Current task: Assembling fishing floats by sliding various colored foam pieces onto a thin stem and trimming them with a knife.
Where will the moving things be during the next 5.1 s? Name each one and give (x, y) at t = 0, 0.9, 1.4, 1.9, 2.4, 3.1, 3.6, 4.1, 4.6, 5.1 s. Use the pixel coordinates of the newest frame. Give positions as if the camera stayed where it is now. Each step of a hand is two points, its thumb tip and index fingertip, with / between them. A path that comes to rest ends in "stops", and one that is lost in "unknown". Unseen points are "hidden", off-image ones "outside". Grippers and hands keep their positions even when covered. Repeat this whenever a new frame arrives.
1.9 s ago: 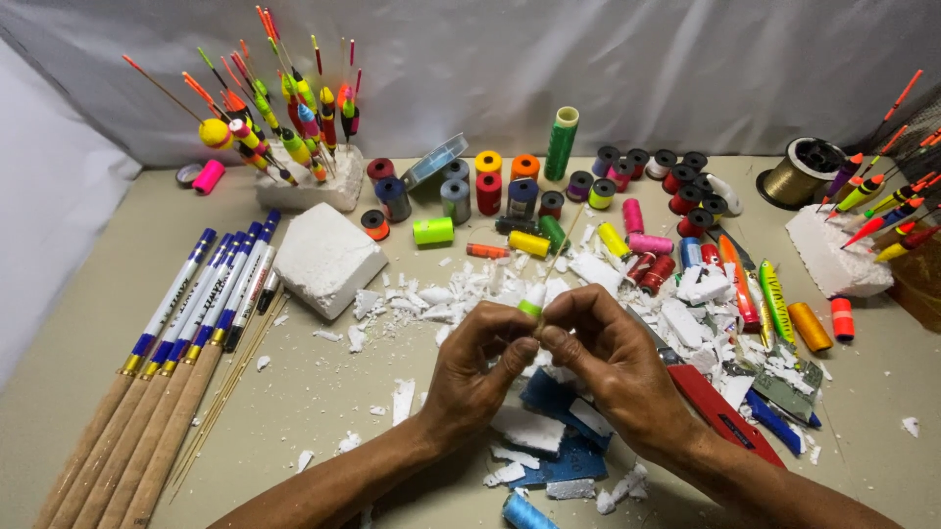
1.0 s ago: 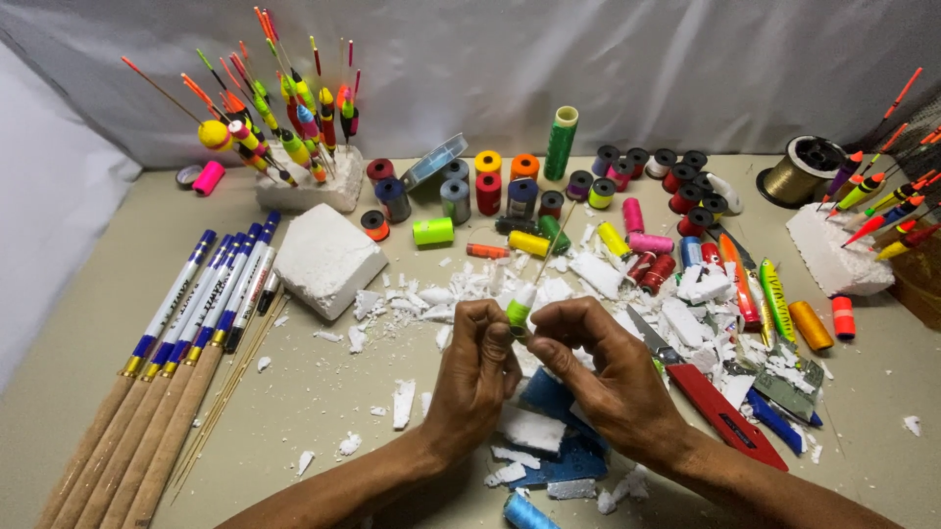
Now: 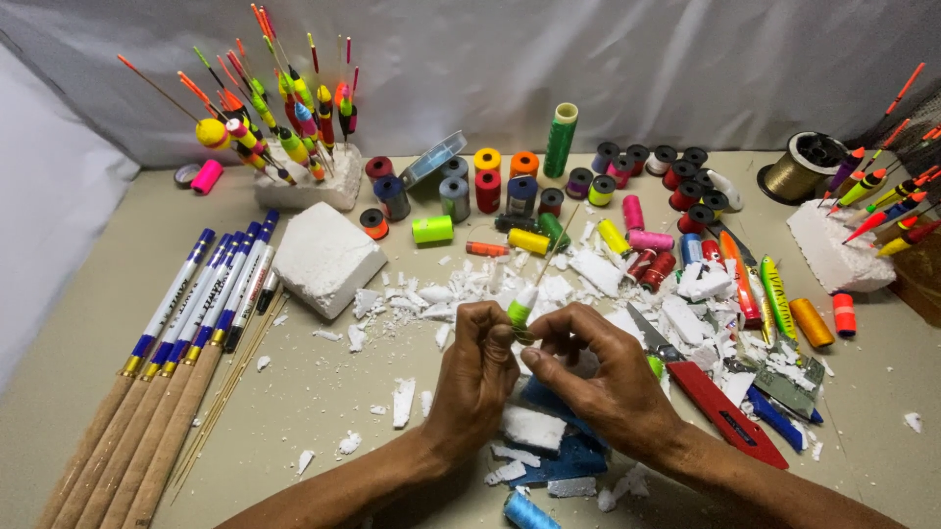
green, purple and white foam float on a thin stem: (518, 313) (517, 312) (511, 311) (506, 309) (503, 307) (514, 309) (531, 325) (548, 316) (518, 329) (518, 330)
left hand: (508, 330)/(512, 334) (508, 328)/(512, 331) (497, 321)/(502, 325) (482, 308)/(487, 319) (474, 302)/(483, 307) (487, 311)/(488, 307) (505, 322)/(509, 326) (507, 330)/(509, 332) (502, 316)/(510, 319) (506, 314)/(516, 315)
right hand: (529, 358)/(531, 342) (531, 360)/(531, 361) (549, 343)/(555, 344) (558, 338)/(561, 341) (560, 339)/(564, 339) (568, 339)/(568, 325) (529, 359)/(534, 345) (544, 351)/(536, 337) (534, 360)/(523, 368) (552, 333)/(539, 330)

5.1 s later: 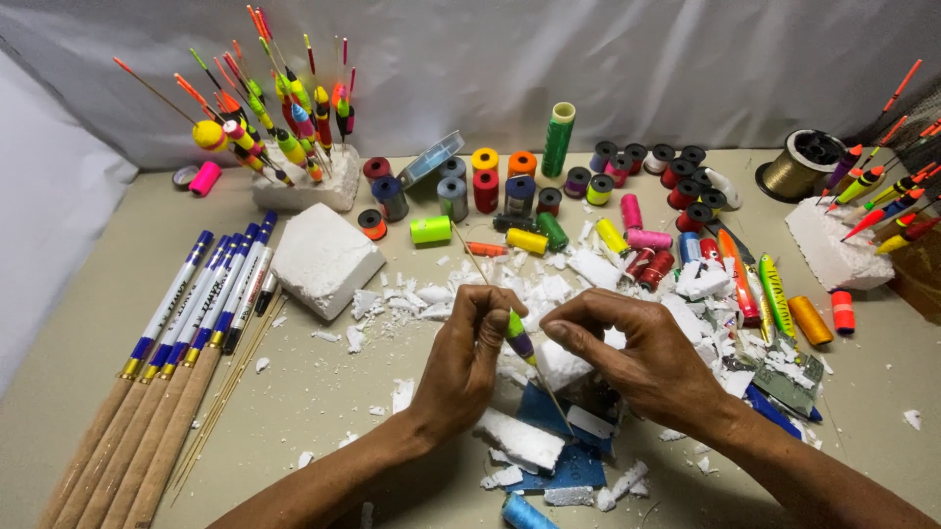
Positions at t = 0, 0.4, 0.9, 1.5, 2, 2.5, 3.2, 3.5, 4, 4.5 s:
green, purple and white foam float on a thin stem: (516, 331) (520, 334) (524, 334) (535, 325) (543, 319) (551, 355) (540, 334) (539, 332) (541, 332) (534, 313)
left hand: (504, 314)/(514, 315) (507, 317)/(513, 321) (509, 320)/(513, 321) (515, 322)/(517, 314) (499, 316)/(488, 291) (542, 373)/(548, 340) (539, 348)/(535, 331) (528, 329)/(526, 332) (533, 335)/(532, 330) (530, 327)/(521, 315)
right hand: (550, 333)/(537, 330) (549, 328)/(543, 324) (554, 328)/(550, 330) (560, 320)/(560, 322) (570, 314)/(570, 314) (578, 341)/(578, 332) (569, 339)/(558, 321) stops

